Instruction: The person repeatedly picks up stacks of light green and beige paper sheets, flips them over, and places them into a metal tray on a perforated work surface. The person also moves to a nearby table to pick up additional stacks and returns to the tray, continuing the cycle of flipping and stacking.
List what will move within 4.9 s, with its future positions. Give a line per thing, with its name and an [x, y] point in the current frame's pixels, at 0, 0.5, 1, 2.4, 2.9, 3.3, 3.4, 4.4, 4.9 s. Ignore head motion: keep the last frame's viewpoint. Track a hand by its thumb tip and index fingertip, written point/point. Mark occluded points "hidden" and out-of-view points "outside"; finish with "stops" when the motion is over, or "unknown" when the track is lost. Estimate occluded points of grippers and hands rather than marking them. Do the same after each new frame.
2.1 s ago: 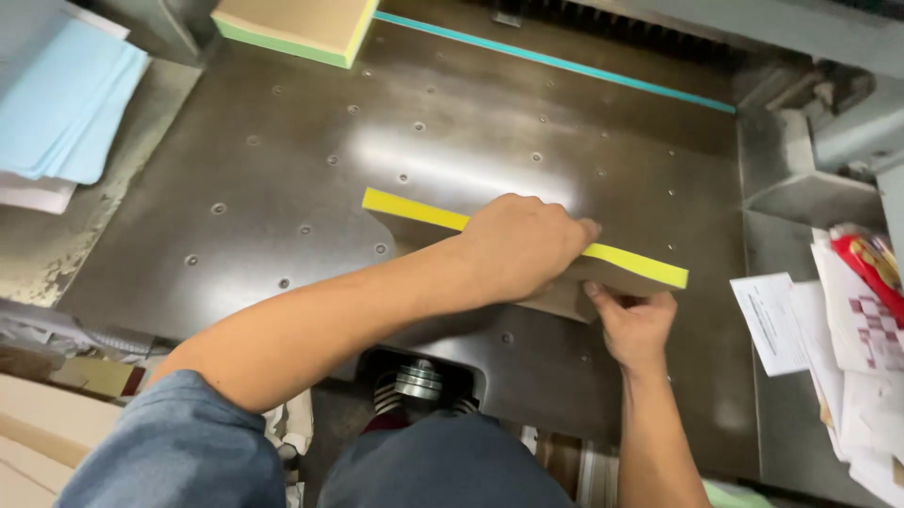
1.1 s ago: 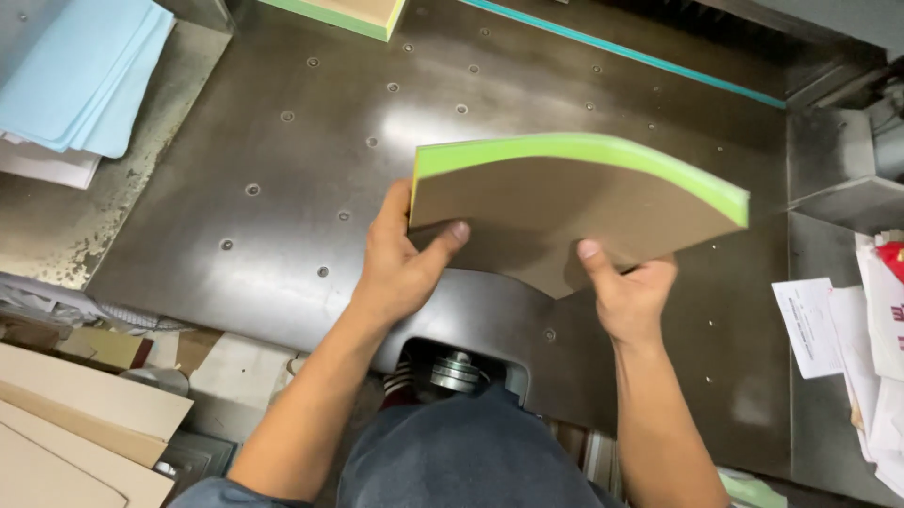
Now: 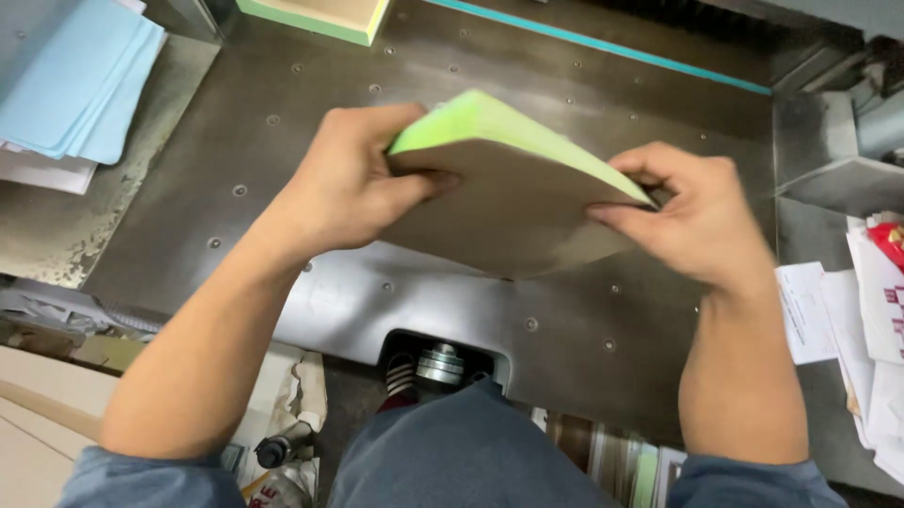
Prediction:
green paper stack with beige cover: [516, 190] [490, 210] [472, 218] [345, 37] [311, 1] outside outside stops
thick green paper stack with beige cover: [314, 16] [314, 16] [314, 16] [314, 16] [314, 16] [314, 16] [314, 16] outside outside
left hand: [452, 179]/[453, 147] [391, 217]/[387, 192] [379, 239]/[371, 215] [326, 89]/[310, 86] [305, 31]/[306, 40] [311, 17]/[303, 28] [312, 15]/[301, 25] [323, 16]/[282, 25] [349, 35]/[293, 40]
right hand: [595, 212]/[606, 179] [584, 233]/[593, 207] [551, 239]/[562, 220] [390, 115]/[392, 100] [369, 35]/[366, 32] [365, 15]/[360, 13] [368, 17]/[365, 18] outside/[366, 10] [375, 26]/[374, 34]

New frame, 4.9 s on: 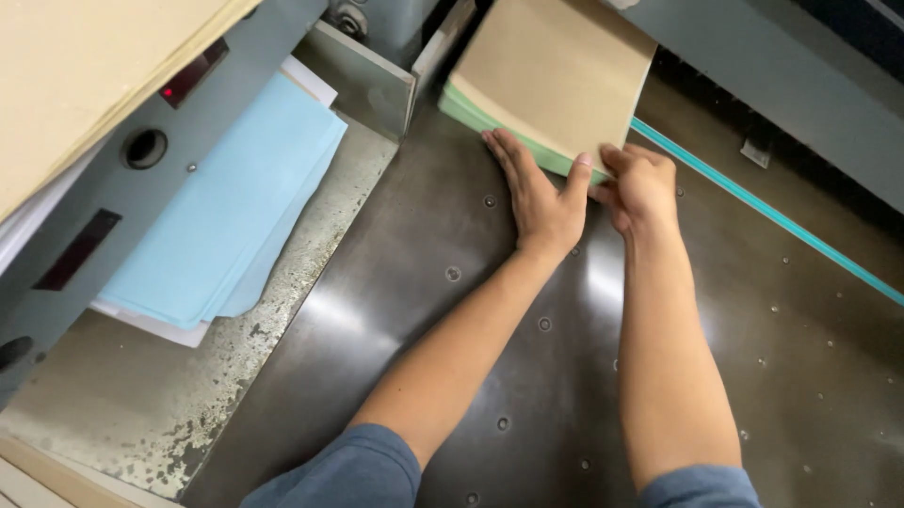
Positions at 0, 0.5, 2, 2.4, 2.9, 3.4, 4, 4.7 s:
green paper stack with beige cover: [551, 78] [538, 76] [648, 125] [647, 94] [632, 97] [623, 94] [632, 96] [643, 100]
thick green paper stack with beige cover: [508, 135] [493, 148] [596, 195] [593, 165] [582, 162] [575, 154] [576, 165] [580, 169]
left hand: [586, 162]/[494, 133] [557, 191]/[512, 194] [548, 111]/[549, 113] [550, 74]/[547, 76] [539, 74]/[538, 77] [536, 70]/[534, 73] [537, 81]/[534, 82] [540, 78]/[539, 75]
right hand: [603, 143]/[592, 145] [593, 158]/[587, 161] [710, 210]/[702, 211] [715, 178]/[702, 180] [705, 174]/[691, 176] [697, 160]/[684, 159] [701, 175]/[690, 173] [716, 182]/[704, 181]

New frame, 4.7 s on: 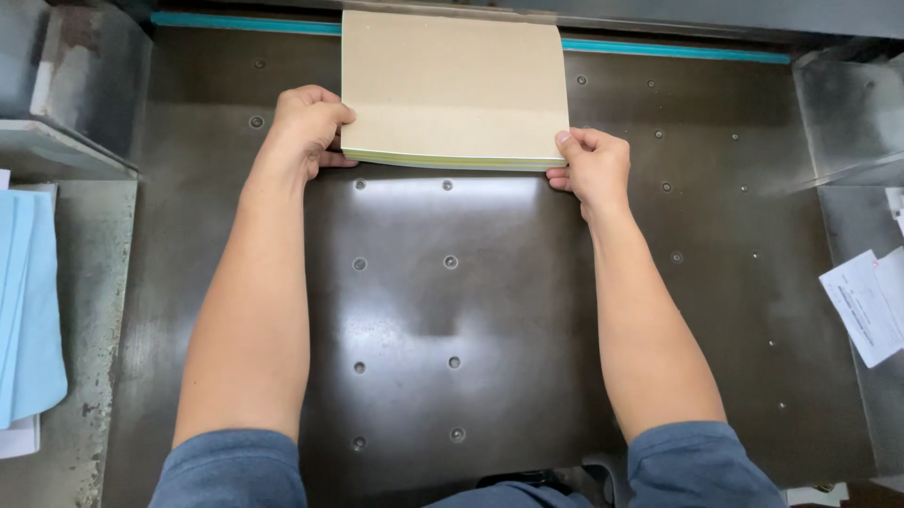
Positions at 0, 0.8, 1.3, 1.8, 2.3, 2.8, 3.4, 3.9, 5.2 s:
green paper stack with beige cover: [453, 87] [408, 263] [403, 395] [398, 398] [400, 350] [424, 293] [467, 296] [506, 324] [473, 301]
thick green paper stack with beige cover: [452, 164] [393, 341] hidden hidden hidden hidden [458, 220] [491, 262] [465, 248]
left hand: [350, 111]/[349, 108] [292, 267]/[298, 276] [274, 349]/[291, 330] [280, 335]/[299, 319] [272, 260]/[286, 252] [344, 275]/[337, 263] [343, 377]/[292, 323] [392, 398]/[338, 328] [353, 376]/[326, 322]
right hand: [562, 131]/[557, 133] [521, 264]/[541, 245] [412, 303]/[412, 257] [521, 428]/[515, 377] [488, 368]/[478, 339] [489, 260]/[482, 249] [541, 333]/[555, 271] [561, 365]/[580, 286] [554, 339]/[558, 297]

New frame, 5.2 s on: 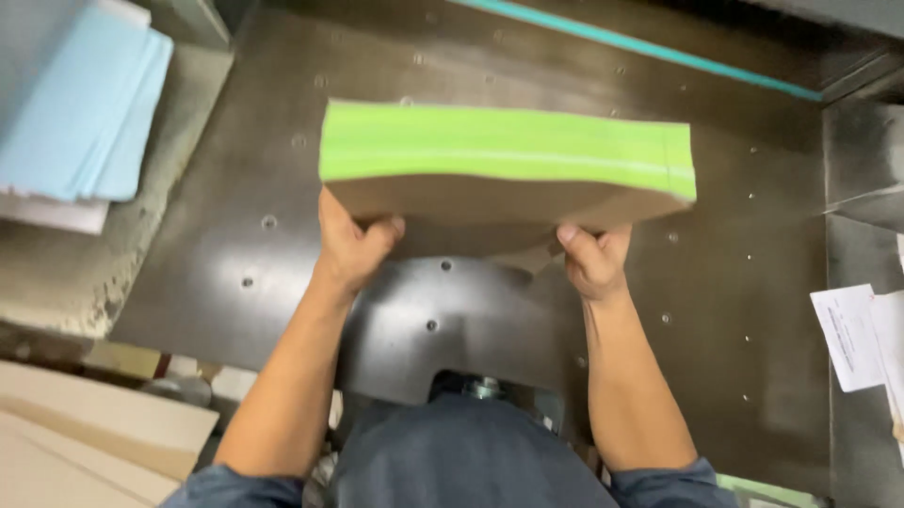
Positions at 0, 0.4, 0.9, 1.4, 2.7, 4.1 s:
green paper stack with beige cover: [506, 183] [518, 193] [511, 186] [464, 199] [421, 220] outside
thick green paper stack with beige cover: [508, 130] [515, 135] [549, 127] [437, 81] [486, 262] [366, 25]
left hand: [391, 226]/[379, 171] [384, 243]/[332, 145] [528, 208]/[504, 103] [422, 218]/[382, 108] [371, 254]/[379, 261] [360, 17]/[327, 25]
right hand: [570, 241]/[581, 202] [557, 245]/[566, 233] [538, 237]/[560, 190] [541, 276]/[547, 234] [483, 330]/[455, 340] [437, 14]/[433, 34]

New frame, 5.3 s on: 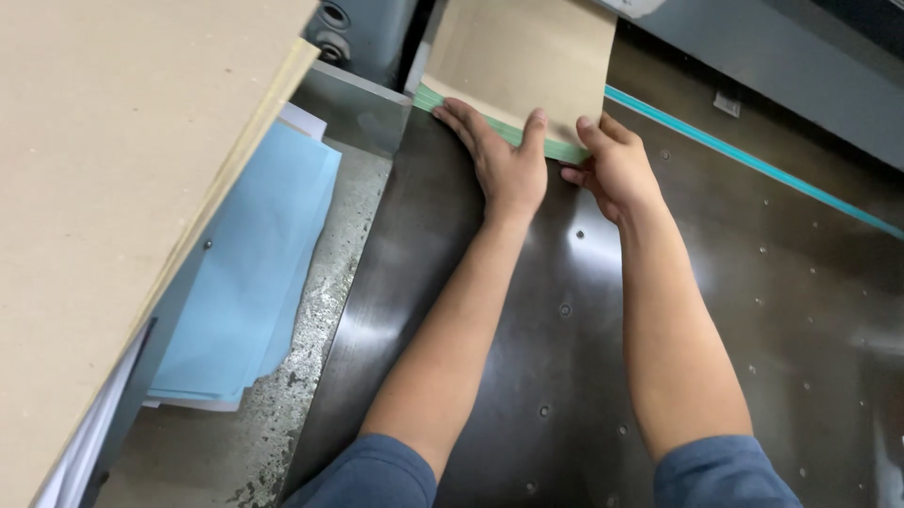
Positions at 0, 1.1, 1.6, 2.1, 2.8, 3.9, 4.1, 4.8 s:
green paper stack with beige cover: [520, 68] [842, 325] stops
thick green paper stack with beige cover: [501, 133] [580, 142] stops
right hand: [585, 117]/[574, 107] outside outside outside outside outside outside outside

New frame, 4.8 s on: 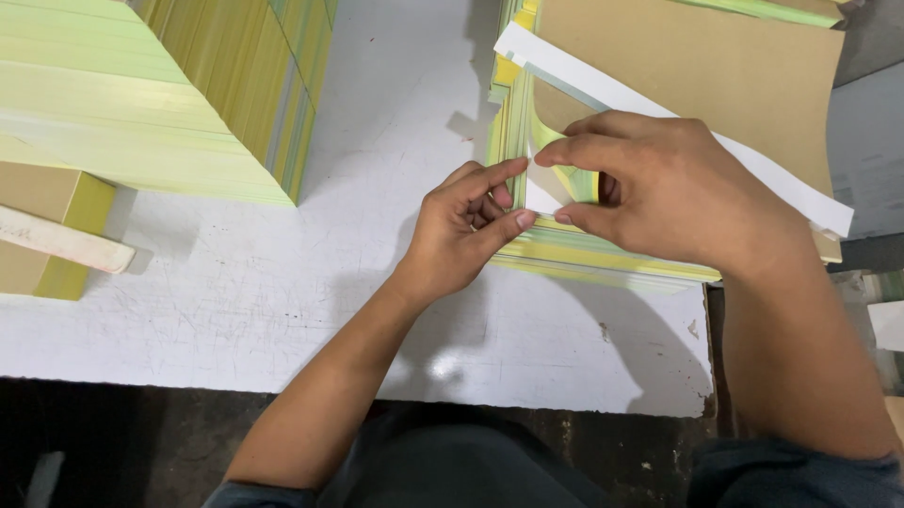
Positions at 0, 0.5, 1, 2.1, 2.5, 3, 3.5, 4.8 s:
stack of printed forms with beige cover: [678, 106] [677, 109] [667, 118] outside outside outside outside outside
white paper strip: [664, 116] [664, 116] [622, 92] hidden hidden hidden hidden hidden
left hand: [529, 220]/[530, 168] [525, 185]/[511, 133] [580, 82]/[581, 99] outside outside outside outside outside
right hand: [561, 219]/[548, 164] [592, 185]/[572, 124] [668, 135]/[679, 77] [388, 254]/[375, 231] outside outside outside outside

